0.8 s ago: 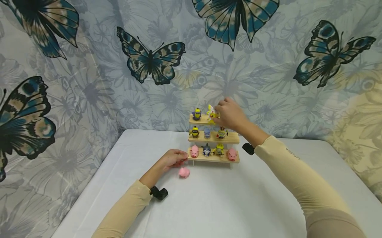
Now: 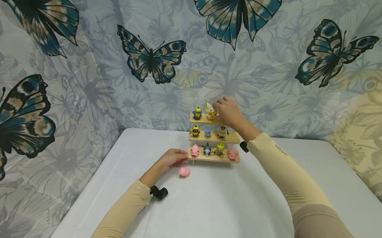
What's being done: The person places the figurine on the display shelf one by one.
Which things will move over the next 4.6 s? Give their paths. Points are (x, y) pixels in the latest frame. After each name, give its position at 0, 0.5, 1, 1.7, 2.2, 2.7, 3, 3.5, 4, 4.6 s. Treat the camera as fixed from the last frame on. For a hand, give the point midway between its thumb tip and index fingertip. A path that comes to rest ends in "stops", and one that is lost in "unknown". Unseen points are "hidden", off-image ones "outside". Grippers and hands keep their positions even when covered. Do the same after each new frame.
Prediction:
pink pig figurine: (184, 172) (184, 172) (184, 172) (184, 172) (184, 172) (184, 172) (184, 172) hidden hidden (187, 189)
right hand: (218, 113) (218, 113) (217, 112) (216, 111) (218, 102) (205, 129) (193, 156) (187, 176) (186, 172) (190, 187)

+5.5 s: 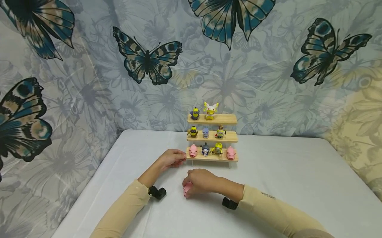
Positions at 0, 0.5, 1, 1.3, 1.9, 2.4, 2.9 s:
pink pig figurine: (187, 190) (192, 179) (202, 150) (211, 134) (223, 120) (226, 117) (227, 117)
right hand: (191, 193) (195, 181) (204, 152) (215, 135) (228, 119) (232, 115) (232, 115)

